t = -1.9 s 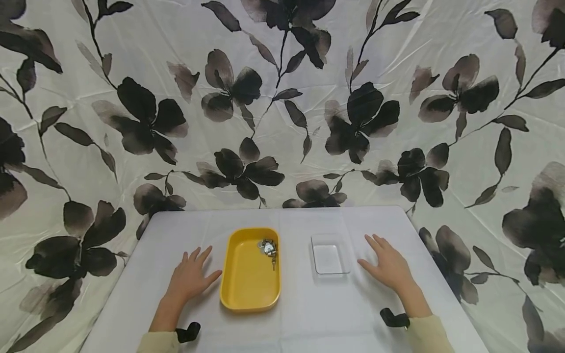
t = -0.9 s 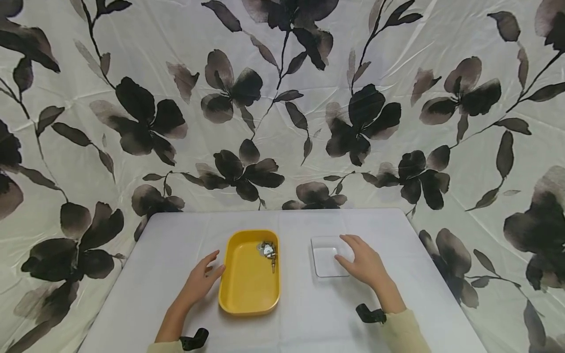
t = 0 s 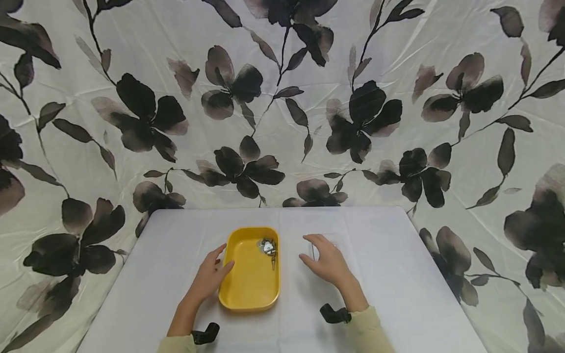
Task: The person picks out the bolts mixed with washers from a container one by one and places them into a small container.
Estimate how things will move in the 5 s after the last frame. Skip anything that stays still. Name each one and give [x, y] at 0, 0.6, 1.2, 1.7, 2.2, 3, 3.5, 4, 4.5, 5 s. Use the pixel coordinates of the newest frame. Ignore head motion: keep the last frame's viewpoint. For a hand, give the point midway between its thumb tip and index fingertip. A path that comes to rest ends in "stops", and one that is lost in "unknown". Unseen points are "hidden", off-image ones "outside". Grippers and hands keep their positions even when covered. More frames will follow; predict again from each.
left hand: [224, 251] [228, 245] [235, 241] [245, 236] [255, 236] [258, 243] stops
right hand: [293, 245] [277, 259] [268, 267] stops

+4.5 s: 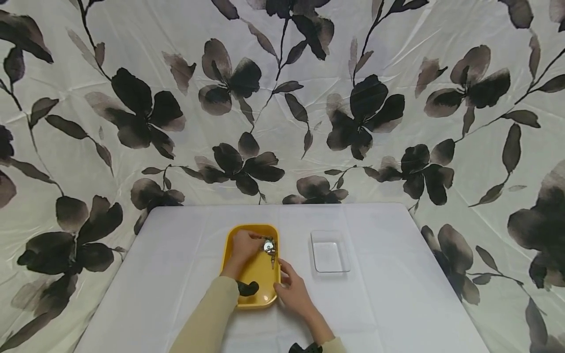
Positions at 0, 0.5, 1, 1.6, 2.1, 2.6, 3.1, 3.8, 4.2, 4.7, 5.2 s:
short dark metal bolt: hidden hidden [270, 240] [276, 237] [287, 238] [295, 239] [303, 240] [311, 238] [316, 240] [324, 239] [329, 239]
left hand: [255, 238] [255, 240] [259, 238] [265, 235] [276, 236] [284, 237] [292, 236] [300, 236] [306, 237] [314, 236] [319, 237]
right hand: [268, 269] [268, 269] [268, 268] [276, 258] [298, 245] [318, 237] [334, 235] [335, 241] [336, 242] [335, 248] [334, 248]

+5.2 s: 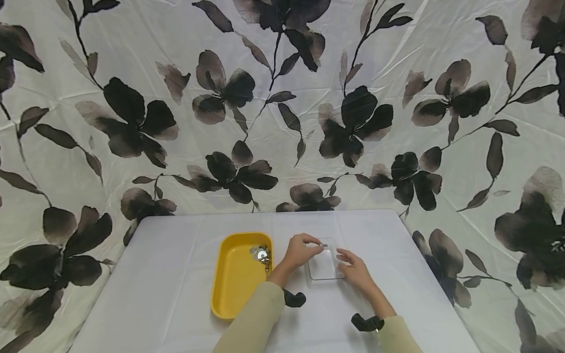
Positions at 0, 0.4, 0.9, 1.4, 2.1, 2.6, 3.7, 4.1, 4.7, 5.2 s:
short dark metal bolt: [324, 245] [327, 248] [313, 271] stops
left hand: [313, 244] [315, 245] [314, 246] [311, 256] [293, 251] [279, 241] [256, 242] [253, 248] [254, 256] [255, 257]
right hand: [328, 255] [329, 255] [329, 255] [328, 255] [329, 253] [326, 233] [279, 254] [267, 265] [262, 272] [261, 273]

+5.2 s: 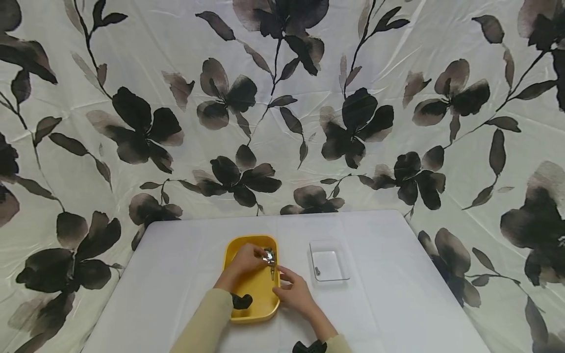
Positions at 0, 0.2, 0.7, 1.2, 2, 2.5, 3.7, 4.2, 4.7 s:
slim silver bolt: hidden hidden hidden hidden hidden [266, 255] [274, 252] [286, 250] [297, 248]
left hand: [260, 259] [260, 259] [258, 257] [258, 257] [253, 255] [255, 255] [262, 252] [273, 250] [284, 247]
right hand: [267, 275] [267, 274] [266, 274] [268, 273] [266, 275] [266, 274] [303, 249] [323, 250] [333, 254]

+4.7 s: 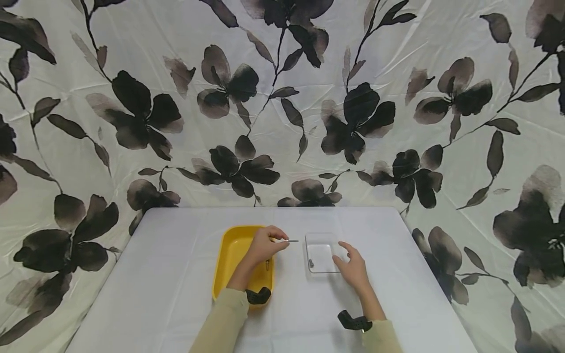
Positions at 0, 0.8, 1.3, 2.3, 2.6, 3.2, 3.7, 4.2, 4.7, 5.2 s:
slim silver bolt: [293, 240] [305, 242] [314, 244] [327, 245] [323, 260] stops
left hand: [280, 239] [292, 241] [301, 242] [315, 242] [315, 245] [301, 245] [280, 241] [257, 241] [255, 250] [257, 250]

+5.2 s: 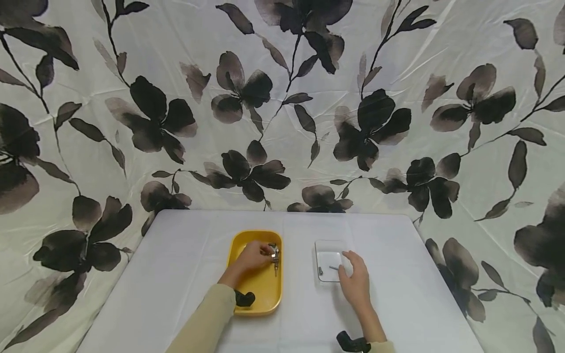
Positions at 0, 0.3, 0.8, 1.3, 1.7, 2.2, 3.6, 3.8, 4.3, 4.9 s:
right hand: [332, 258] [307, 257] [278, 265] [271, 272] stops

